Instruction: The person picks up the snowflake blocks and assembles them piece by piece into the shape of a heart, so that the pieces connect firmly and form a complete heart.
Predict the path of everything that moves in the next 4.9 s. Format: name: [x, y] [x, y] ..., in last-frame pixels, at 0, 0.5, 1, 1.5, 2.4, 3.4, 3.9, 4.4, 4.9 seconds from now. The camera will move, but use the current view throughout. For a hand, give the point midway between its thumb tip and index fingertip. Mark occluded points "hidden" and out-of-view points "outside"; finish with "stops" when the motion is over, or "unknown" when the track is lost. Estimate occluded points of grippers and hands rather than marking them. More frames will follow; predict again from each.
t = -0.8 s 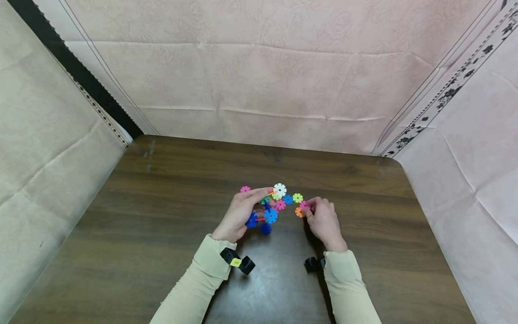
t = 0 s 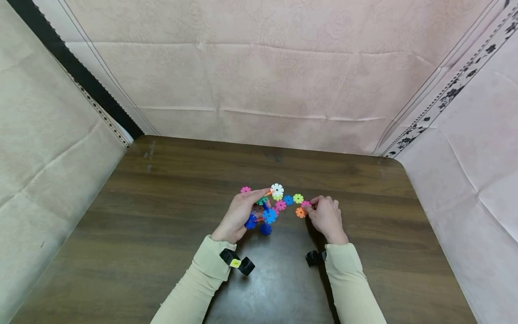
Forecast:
multicolored snowflake block chain: [264, 201] [262, 200] [264, 203] [266, 205] [268, 208] [264, 206] [265, 210] [259, 209] [259, 211]
pink snowflake block: [306, 205] [303, 202] [296, 191] [294, 193] [295, 196] [291, 195] [290, 195] [282, 193] [282, 196]
left hand: [266, 191] [265, 190] [268, 193] [271, 194] [274, 198] [272, 194] [275, 197] [266, 195] [268, 194]
right hand: [306, 207] [302, 203] [294, 192] [292, 193] [293, 196] [289, 198] [287, 200] [313, 194] [308, 201]

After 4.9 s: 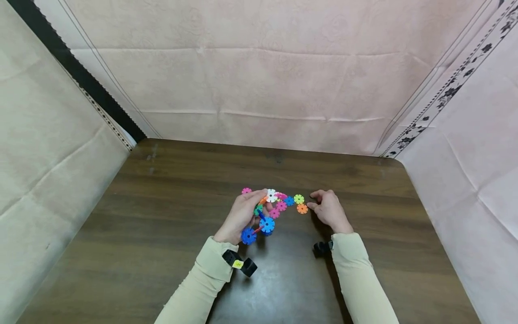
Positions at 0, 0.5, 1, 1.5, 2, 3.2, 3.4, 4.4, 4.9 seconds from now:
multicolored snowflake block chain: [259, 211] [257, 209] [259, 209] [262, 210] [261, 210] [262, 210] [259, 209] [251, 206] [248, 205]
pink snowflake block: [282, 196] [280, 195] [282, 195] [284, 195] [283, 194] [284, 194] [282, 195] [271, 189] [267, 187]
brown snowflake block: hidden [302, 197] [292, 196] [294, 195] [292, 195] [291, 193] [290, 194] [280, 189] [275, 186]
left hand: [267, 195] [266, 192] [267, 191] [269, 193] [268, 191] [271, 196] [269, 195] [258, 189] [254, 187]
right hand: [308, 201] [305, 193] [294, 193] [297, 192] [294, 192] [292, 191] [291, 191] [278, 206] [264, 225]

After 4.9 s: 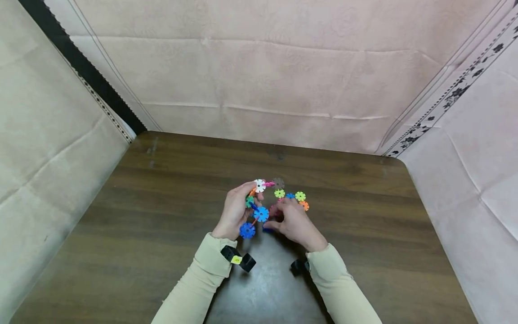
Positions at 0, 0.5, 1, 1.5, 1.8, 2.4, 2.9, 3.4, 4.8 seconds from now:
multicolored snowflake block chain: [250, 202] [248, 200] [247, 202] [247, 207] [251, 209] [251, 209] [252, 208] [254, 209] [257, 211]
dark blue snowflake block: [268, 229] [269, 225] [270, 227] [293, 190] stops
left hand: [256, 184] [254, 182] [254, 184] [258, 187] [262, 187] [263, 186] [263, 186] [265, 188] [269, 188]
right hand: [265, 222] [266, 228] [268, 228] [288, 193] [292, 186] stops

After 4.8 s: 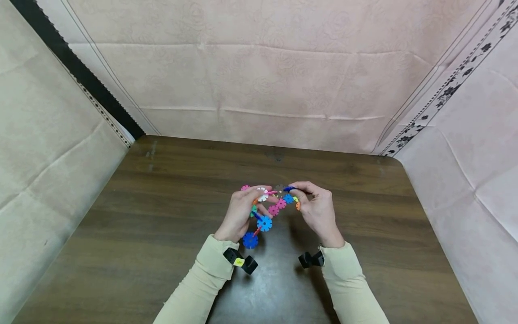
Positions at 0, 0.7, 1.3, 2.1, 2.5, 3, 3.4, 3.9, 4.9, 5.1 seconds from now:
multicolored snowflake block chain: [254, 212] [250, 201] [252, 173] [247, 171] [245, 172] [244, 171] [238, 172] [242, 175] [245, 218] [245, 217]
pink snowflake block: [271, 193] [273, 186] [281, 175] [276, 172] [274, 171] [271, 169] [266, 164] [269, 166] [263, 193] [263, 193]
brown snowflake block: [279, 191] [282, 188] [288, 182] [282, 177] [280, 176] [279, 174] [274, 167] [277, 169] [271, 189] [271, 189]
dark blue snowflake block: [289, 189] [291, 189] [294, 188] [288, 182] [287, 181] [285, 180] [281, 170] [285, 173] [279, 185] [279, 185]
pink snowflake block: [274, 210] [274, 210] [274, 210] [274, 210] [272, 210] [275, 212] [283, 199] [291, 182] stops
left hand: [266, 189] [259, 184] [251, 176] [247, 175] [246, 176] [247, 177] [247, 177] [249, 178] [263, 187] [263, 187]
right hand: [287, 189] [289, 190] [291, 189] [284, 195] [270, 211] [272, 213] [279, 198] [289, 178] stops

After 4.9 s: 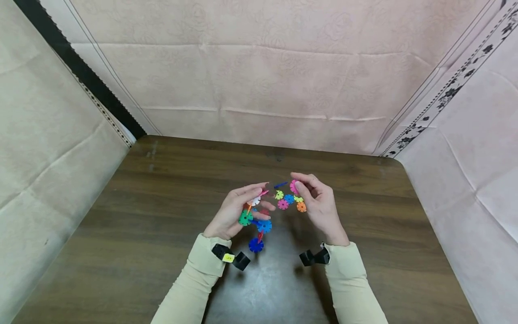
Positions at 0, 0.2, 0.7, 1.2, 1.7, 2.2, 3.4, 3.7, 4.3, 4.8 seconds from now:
multicolored snowflake block chain: [246, 218] [247, 218] [247, 218] [247, 218] [247, 218] [248, 219] [248, 213] [248, 208] [276, 205] [282, 195]
pink snowflake block: [264, 193] [264, 194] [264, 193] [264, 193] [263, 193] [263, 194] [250, 182] [243, 180] [253, 203] [261, 208]
brown snowflake block: [272, 189] [273, 189] [272, 189] [272, 190] [270, 190] [270, 190] [256, 175] [246, 171] [248, 196] [252, 211]
dark blue snowflake block: [280, 185] [281, 185] [281, 185] [280, 186] [279, 187] [278, 188] [262, 169] [250, 163] [241, 191] [244, 214]
pink snowflake block: [295, 186] [294, 183] [293, 181] [291, 182] [289, 183] [289, 184] [270, 161] [256, 154] [236, 182] [238, 217]
left hand: [264, 188] [264, 188] [264, 188] [264, 189] [264, 189] [265, 189] [252, 175] [243, 171] [246, 180] [268, 194]
right hand: [291, 181] [293, 179] [292, 177] [292, 177] [288, 179] [288, 179] [281, 191] [269, 211] [290, 190] [296, 186]

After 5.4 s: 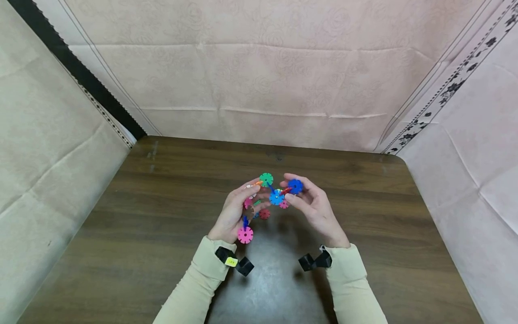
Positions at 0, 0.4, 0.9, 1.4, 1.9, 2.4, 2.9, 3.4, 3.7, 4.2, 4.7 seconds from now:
multicolored snowflake block chain: [266, 180] [256, 184] [250, 187] [239, 187] [235, 196] [238, 202] [242, 207] [244, 209] [245, 209] [245, 210] [233, 206]
pink snowflake block: [248, 202] [243, 210] [240, 214] [232, 218] [232, 227] [240, 232] [240, 235] [240, 237] [241, 237] [240, 240] [233, 235]
brown snowflake block: [247, 213] [244, 221] [242, 225] [236, 228] [238, 236] [247, 240] [246, 243] [246, 246] [246, 247] [246, 249] [240, 245]
dark blue snowflake block: [246, 223] [246, 231] [246, 236] [240, 238] [243, 247] [255, 248] [254, 253] [253, 257] [254, 257] [253, 259] [247, 252]
pink snowflake block: [245, 235] [247, 242] [248, 246] [243, 249] [248, 254] [262, 256] [261, 261] [259, 264] [260, 265] [259, 268] [256, 261]
pink snowflake block: [284, 203] [284, 203] [284, 203] [282, 203] [284, 200] [276, 183] [272, 184] [272, 185] [272, 185] [271, 188] [259, 184]
left hand: [259, 184] [249, 182] [252, 182] [246, 184] [245, 183] [251, 184] [255, 189] [255, 193] [256, 192] [257, 192] [245, 186]
right hand: [285, 186] [278, 185] [278, 184] [281, 201] [280, 203] [273, 185] [271, 187] [271, 188] [270, 190] [268, 191] [264, 185]

